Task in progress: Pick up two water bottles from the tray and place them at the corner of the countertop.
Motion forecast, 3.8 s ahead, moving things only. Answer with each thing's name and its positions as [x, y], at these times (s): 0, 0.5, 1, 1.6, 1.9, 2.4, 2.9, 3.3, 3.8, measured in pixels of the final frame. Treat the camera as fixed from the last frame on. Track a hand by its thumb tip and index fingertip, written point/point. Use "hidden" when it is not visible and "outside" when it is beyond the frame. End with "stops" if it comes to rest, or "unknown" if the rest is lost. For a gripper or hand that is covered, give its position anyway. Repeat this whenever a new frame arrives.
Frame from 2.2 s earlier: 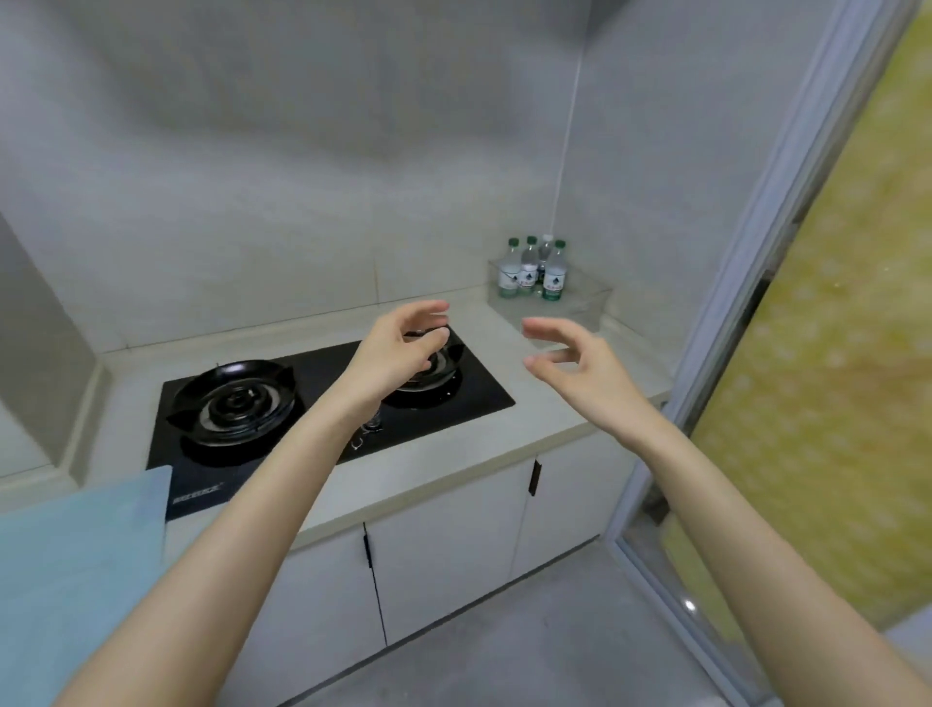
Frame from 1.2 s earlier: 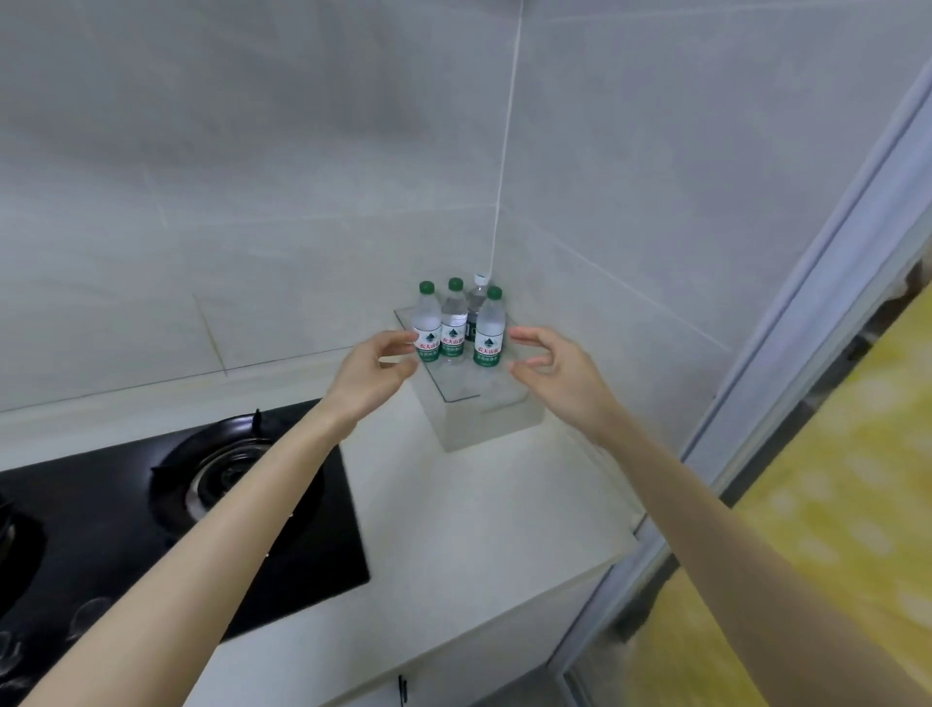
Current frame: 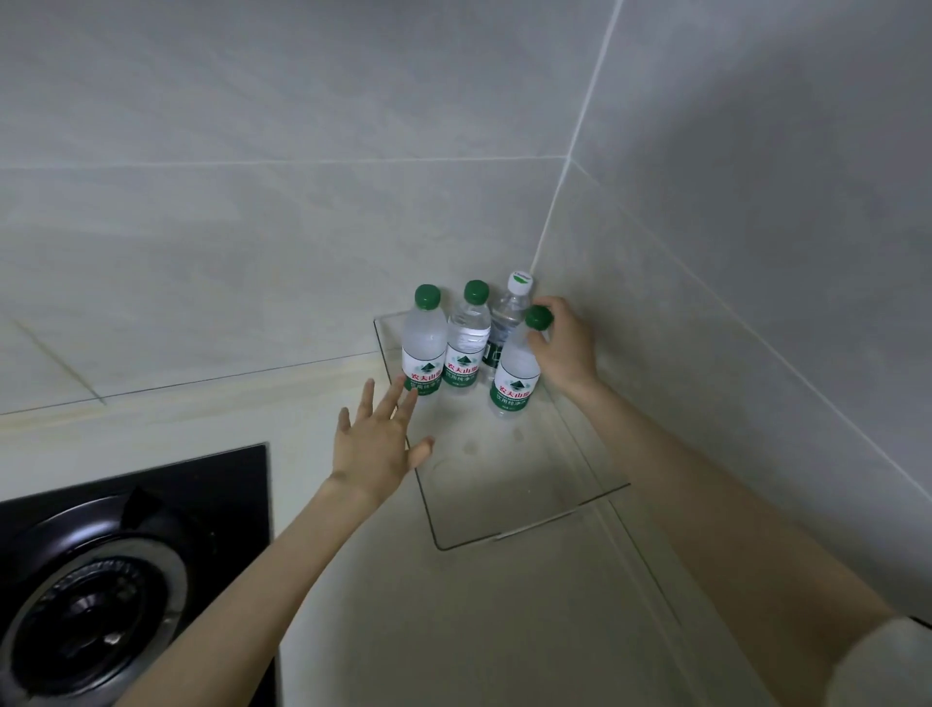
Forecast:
frosted water bottle with green cap: [518, 364] [523, 384] [465, 478] outside outside [239, 389] [269, 326] [213, 333] outside
frosted water bottle with green cap: [424, 343] [424, 343] [424, 343] [424, 343] [424, 343] [424, 343] [418, 348] [401, 294] outside
left hand: [430, 434]/[411, 381] [444, 449]/[420, 387] [509, 584]/[396, 445] outside outside [275, 448]/[231, 405] [304, 361]/[273, 329] [261, 372]/[219, 338] unknown
right hand: [534, 335]/[535, 310] [543, 342]/[546, 313] [503, 403]/[485, 295] outside [312, 473]/[321, 424] [413, 327]/[433, 297] [413, 305]/[428, 301] [383, 232]/[405, 187] unknown

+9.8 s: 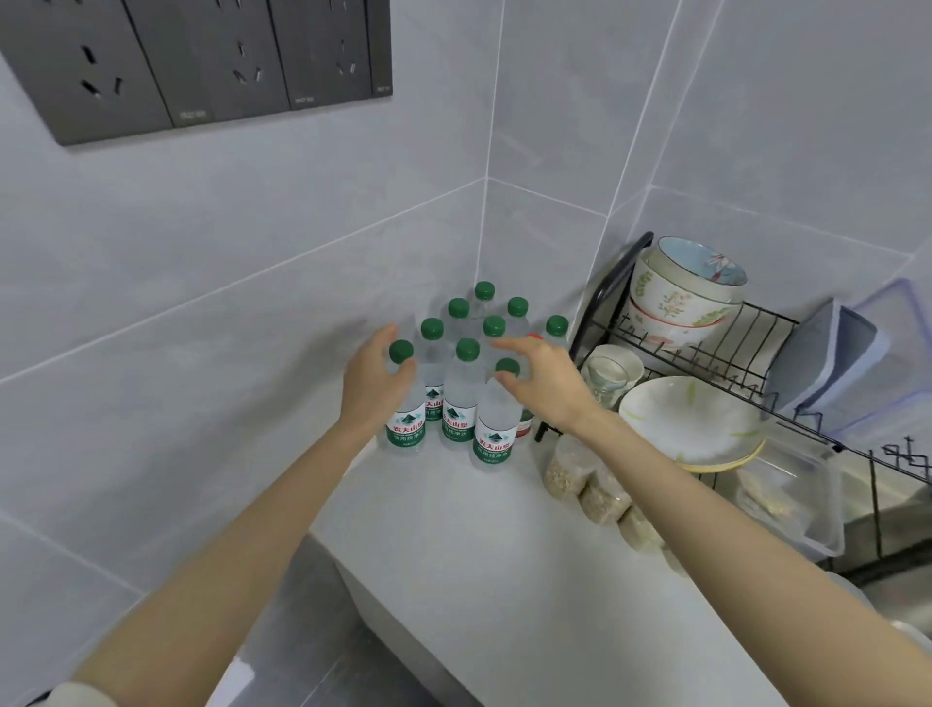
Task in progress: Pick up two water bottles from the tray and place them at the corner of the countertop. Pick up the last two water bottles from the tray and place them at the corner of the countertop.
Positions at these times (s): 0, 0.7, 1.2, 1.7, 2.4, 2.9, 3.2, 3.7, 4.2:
frosted water bottle with green cap: [405, 398] [413, 434] [413, 434] hidden hidden hidden hidden hidden hidden
frosted water bottle with green cap: [498, 415] [516, 434] [516, 434] hidden hidden hidden hidden hidden hidden
left hand: [412, 362]/[397, 325] [761, 529]/[743, 442] unknown
right hand: [501, 372]/[493, 339] [928, 599]/[911, 523] unknown

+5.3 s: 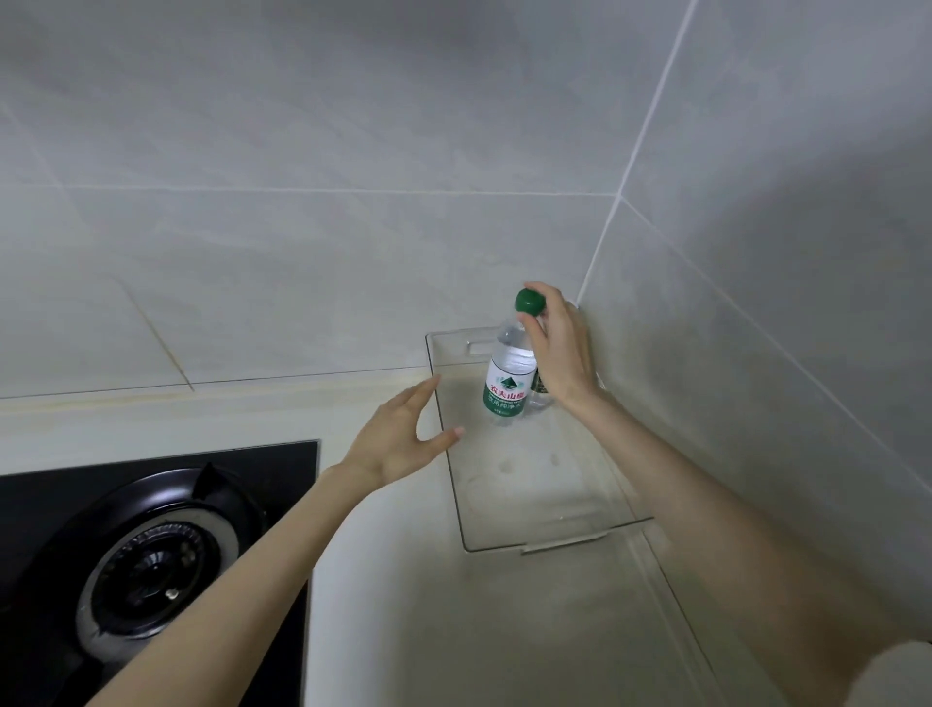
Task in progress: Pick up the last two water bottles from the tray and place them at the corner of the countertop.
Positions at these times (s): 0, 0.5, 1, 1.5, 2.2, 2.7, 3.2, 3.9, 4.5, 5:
clear water bottle with green cap: [511, 361] [475, 336] [446, 335] [432, 338] [167, 441] hidden hidden hidden hidden hidden
clear water bottle with white cap: [540, 386] [540, 386] [545, 357] [539, 362] [357, 440] hidden hidden hidden hidden hidden
left hand: [461, 428]/[437, 368] [505, 381]/[466, 318] [471, 368]/[437, 316] [459, 371]/[424, 319] [243, 536]/[111, 456] unknown
right hand: [521, 318]/[524, 291] [507, 245]/[512, 209] [549, 316]/[564, 283] [552, 331]/[555, 305] [338, 310]/[332, 208] unknown

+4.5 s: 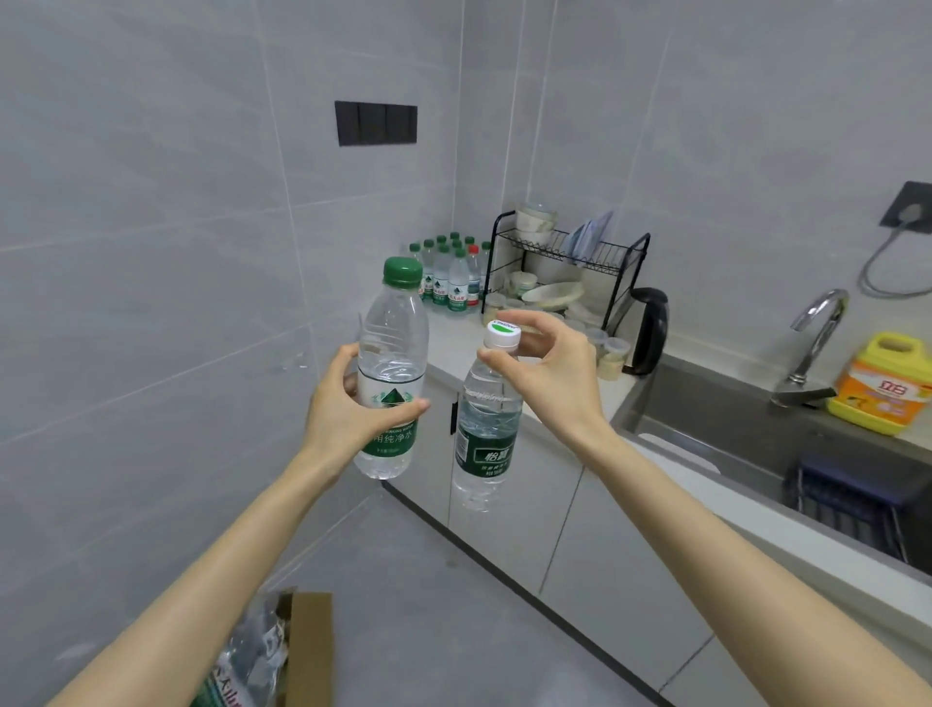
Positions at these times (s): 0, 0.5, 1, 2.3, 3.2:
clear water bottle with green cap: [390, 370] [387, 276] [409, 268] [418, 275] [425, 267]
clear water bottle with white cap: [488, 418] [447, 308] [450, 284] [444, 295] [444, 286]
left hand: [428, 404]/[377, 341] [408, 298]/[384, 270] [423, 281]/[406, 263] [422, 268]/[421, 254] [425, 257]/[429, 255]
right hand: [482, 355]/[496, 318] [439, 260]/[452, 241] [441, 249]/[451, 235] [445, 271]/[442, 261] [444, 258]/[451, 252]

